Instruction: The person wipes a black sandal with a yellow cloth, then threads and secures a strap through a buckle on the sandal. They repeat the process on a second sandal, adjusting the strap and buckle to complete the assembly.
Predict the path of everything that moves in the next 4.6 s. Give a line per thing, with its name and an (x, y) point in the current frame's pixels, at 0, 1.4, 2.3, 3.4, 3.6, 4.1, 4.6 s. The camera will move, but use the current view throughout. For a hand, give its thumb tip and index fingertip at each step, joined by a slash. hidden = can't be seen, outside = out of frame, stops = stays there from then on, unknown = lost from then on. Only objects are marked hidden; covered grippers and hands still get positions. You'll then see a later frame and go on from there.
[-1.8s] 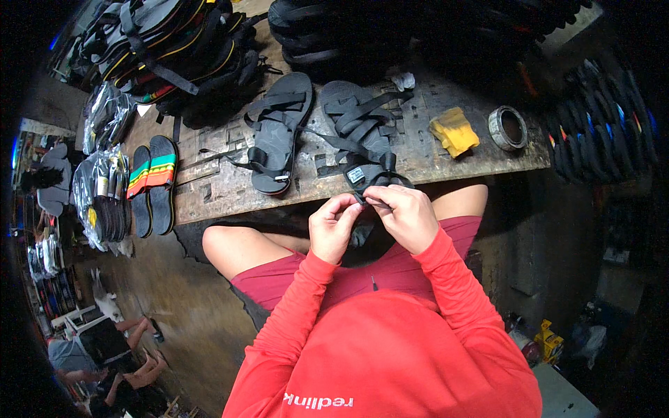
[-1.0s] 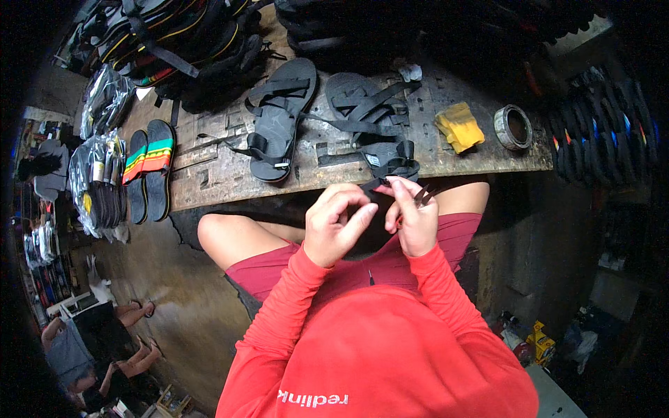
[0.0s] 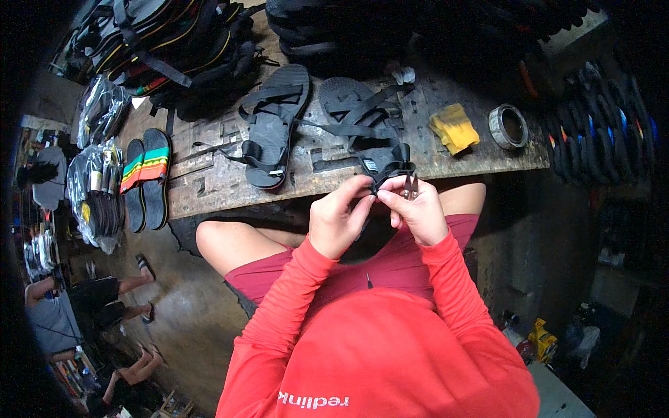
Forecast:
black strap sandal: (365, 130) (363, 131) (362, 134) (362, 138) (365, 137) (379, 127) (379, 127)
black strap sandal: (274, 125) (274, 125) (274, 125) (274, 125) (274, 125) (274, 125) (294, 151)
small thread snips: (411, 187) hidden (421, 217) (428, 195) (419, 194) (395, 190) (370, 187)
left hand: (367, 199)/(366, 179) (376, 198)/(378, 195) (369, 207)/(365, 206) (388, 233)/(372, 185) (377, 227)/(378, 189) (256, 165)/(256, 140) (308, 223)/(287, 186)
right hand: (381, 191)/(379, 188) (390, 204)/(391, 182) (401, 211)/(385, 198) (403, 197)/(399, 154) (407, 212)/(394, 186) (307, 189)/(301, 151) (354, 187)/(356, 165)

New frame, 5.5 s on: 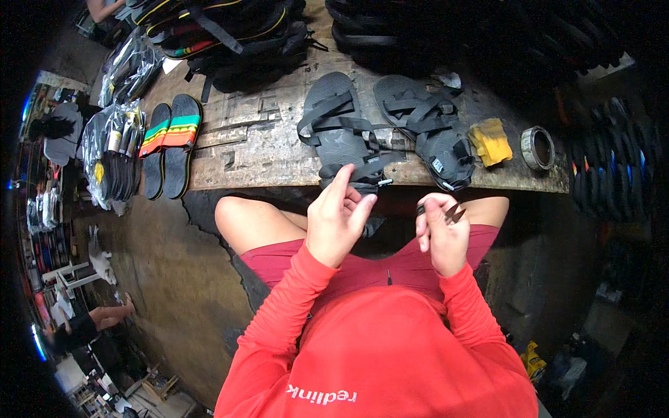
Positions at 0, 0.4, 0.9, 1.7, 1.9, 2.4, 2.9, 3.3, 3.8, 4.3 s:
small thread snips: (452, 215) (433, 197) (415, 193) (407, 194) (409, 194) (394, 199) (397, 203) (391, 208) (390, 208) (399, 195)
small black plastic buckle: (420, 210) (397, 196) (382, 197) (380, 205) (383, 206) (362, 206) (355, 205) (349, 214) (346, 215) (358, 208)
left hand: (367, 198)/(353, 169) (316, 188)/(309, 169) (355, 213)/(359, 214) (359, 223)/(363, 225) (359, 223)/(363, 226) (368, 226)/(366, 197) (340, 227)/(339, 227) (335, 229)/(332, 230) (327, 225)/(325, 230) (347, 222)/(344, 195)
right hand: (429, 199)/(421, 200) (405, 198)/(403, 194) (394, 192)/(387, 195) (391, 199)/(386, 203) (391, 202)/(385, 206) (376, 207)/(369, 208) (368, 206)/(362, 201) (357, 221)/(352, 211) (355, 225)/(351, 213) (365, 208)/(361, 206)

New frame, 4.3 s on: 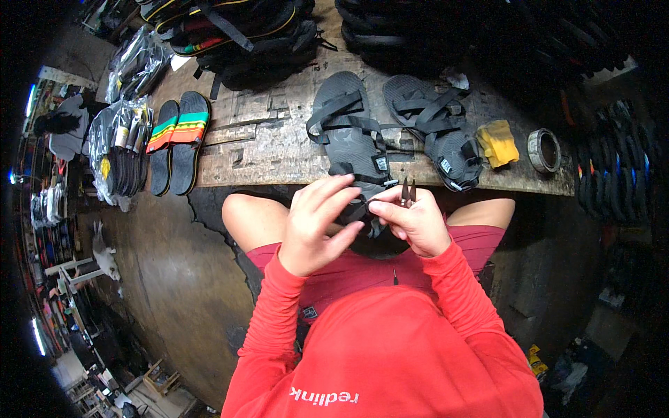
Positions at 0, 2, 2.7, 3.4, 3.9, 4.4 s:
black strap sandal: (348, 137) (348, 134) (349, 135) (336, 133) stops
small thread snips: (408, 194) (461, 153) (428, 172) (396, 190) (397, 190) (402, 223)
small black plastic buckle: (367, 207) (368, 186) (367, 186) (366, 187) (366, 187) (343, 188)
left hand: (355, 220)/(353, 194) (369, 196)/(362, 178) (366, 231)/(362, 227) (358, 206)/(355, 197) (358, 199)/(352, 189) (341, 192)/(337, 187)
right hand: (374, 207)/(369, 205) (438, 151)/(434, 152) (369, 187)/(393, 174) (376, 196)/(368, 178) (377, 193)/(371, 179) (375, 220)/(380, 219)

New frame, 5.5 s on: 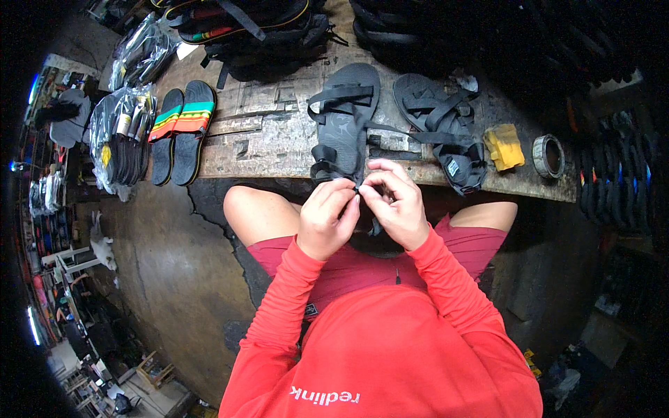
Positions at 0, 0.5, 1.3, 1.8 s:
small thread snips: (388, 195) (392, 174) (407, 193) (389, 192)
left hand: (354, 199)/(354, 191) (319, 187)/(313, 181) (356, 187)/(349, 170) (347, 197)/(348, 191)
right hand: (364, 192)/(367, 185) (365, 186)/(370, 174) (382, 192)/(383, 185) (365, 195)/(364, 175)

